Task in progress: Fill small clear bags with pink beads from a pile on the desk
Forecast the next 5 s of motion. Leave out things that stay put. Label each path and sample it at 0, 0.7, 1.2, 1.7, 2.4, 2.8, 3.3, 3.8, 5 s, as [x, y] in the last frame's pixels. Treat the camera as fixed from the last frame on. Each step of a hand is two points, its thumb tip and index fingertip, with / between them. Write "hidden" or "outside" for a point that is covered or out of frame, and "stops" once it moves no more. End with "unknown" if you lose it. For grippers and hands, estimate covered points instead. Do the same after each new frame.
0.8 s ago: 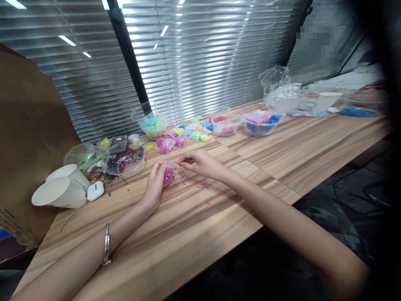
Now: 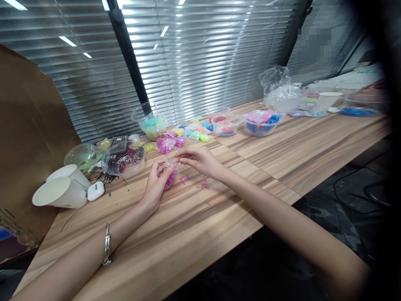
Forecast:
small clear bag of pink beads: [170, 176] [171, 177] [172, 178] [173, 178] [167, 173] [162, 172] [163, 173] [165, 173] [167, 175]
left hand: [173, 166]/[170, 162] [177, 168]/[173, 162] [178, 168]/[174, 163] [178, 169]/[175, 164] [164, 162]/[166, 160] [158, 160]/[162, 160] [159, 160]/[164, 161] [161, 161]/[166, 162] [166, 162]/[168, 162]
right hand: [180, 160]/[175, 157] [180, 164]/[175, 162] [179, 164]/[175, 166] [180, 166]/[177, 166] [181, 163]/[171, 164] [188, 177]/[183, 184] [186, 179]/[185, 183] [187, 178]/[184, 181] [183, 171]/[184, 171]

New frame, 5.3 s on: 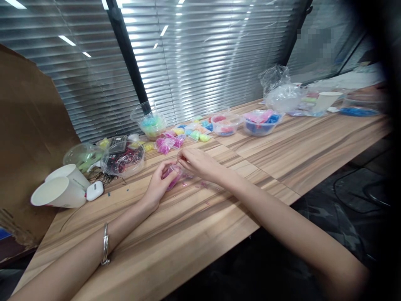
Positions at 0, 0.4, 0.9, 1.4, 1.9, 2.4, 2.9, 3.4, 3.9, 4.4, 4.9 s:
left hand: [179, 170]/[177, 163] [180, 171]/[178, 164] [167, 163]/[169, 160] stops
right hand: [183, 161]/[181, 162] [182, 165]/[180, 166] [185, 164]/[177, 165] [184, 190]/[176, 184] [185, 182]/[180, 187] [184, 181]/[181, 184] [178, 193]/[172, 195] [178, 191]/[176, 194] [184, 180]/[183, 182] stops

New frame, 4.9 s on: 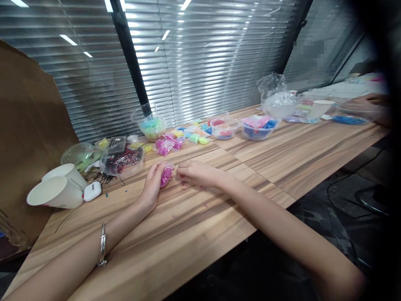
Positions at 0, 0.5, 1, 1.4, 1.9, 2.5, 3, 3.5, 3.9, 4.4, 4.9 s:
right hand: [184, 180]/[183, 182] [185, 180]/[183, 183] [182, 181]/[183, 183] [181, 181]/[184, 183] [179, 182]/[184, 183] [179, 222]/[169, 214] [177, 204]/[176, 201] [192, 185]/[185, 186] [216, 213]/[180, 181] [208, 219]/[171, 185] [180, 195]/[171, 194]

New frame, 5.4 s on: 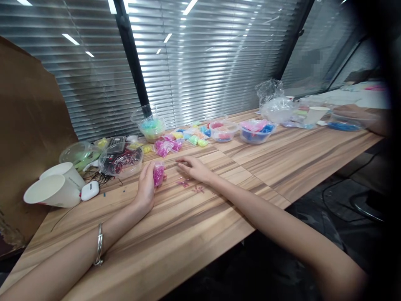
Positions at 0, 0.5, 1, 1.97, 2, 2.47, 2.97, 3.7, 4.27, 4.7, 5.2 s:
left hand: [155, 162]/[161, 163] [156, 162]/[161, 164] [155, 162]/[161, 164] [156, 162]/[161, 164] [156, 162]/[161, 164] [156, 163]/[162, 165] [156, 163]/[162, 165] [155, 163]/[161, 164] [147, 161]/[154, 163] [149, 161]/[154, 164] [159, 162]/[162, 164]
right hand: [177, 166]/[174, 163] [170, 175]/[165, 177] unknown

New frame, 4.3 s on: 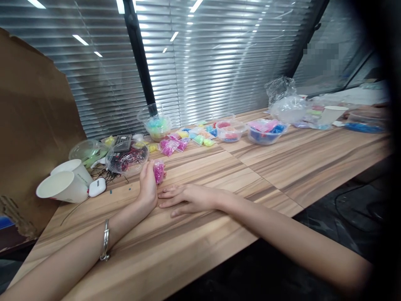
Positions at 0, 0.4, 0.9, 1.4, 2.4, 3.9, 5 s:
small clear bag of pink beads: [159, 171] [158, 172] [165, 174] [165, 173] [166, 173] [171, 172] [160, 172]
left hand: [152, 159]/[159, 162] [154, 160]/[159, 163] [164, 161]/[167, 163] unknown
right hand: [174, 220]/[157, 210] [183, 183]/[179, 184] [181, 175]/[181, 177] [182, 166]/[181, 166] [189, 173]/[191, 167] [184, 167]/[181, 167] [179, 185]/[174, 186]

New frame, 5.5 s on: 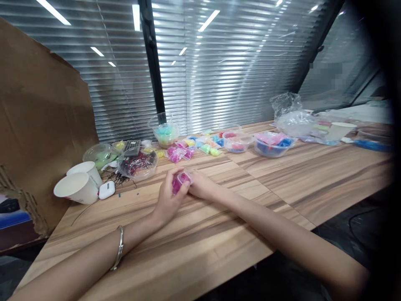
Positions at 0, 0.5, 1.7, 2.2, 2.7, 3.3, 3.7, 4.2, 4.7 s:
left hand: [187, 181]/[183, 169] [186, 179]/[183, 170] [177, 170]/[178, 168] [176, 169]/[176, 169] [177, 169]/[178, 170] [188, 177]/[183, 167] [190, 180]/[185, 168] [191, 181]/[187, 171] [194, 185]/[189, 173]

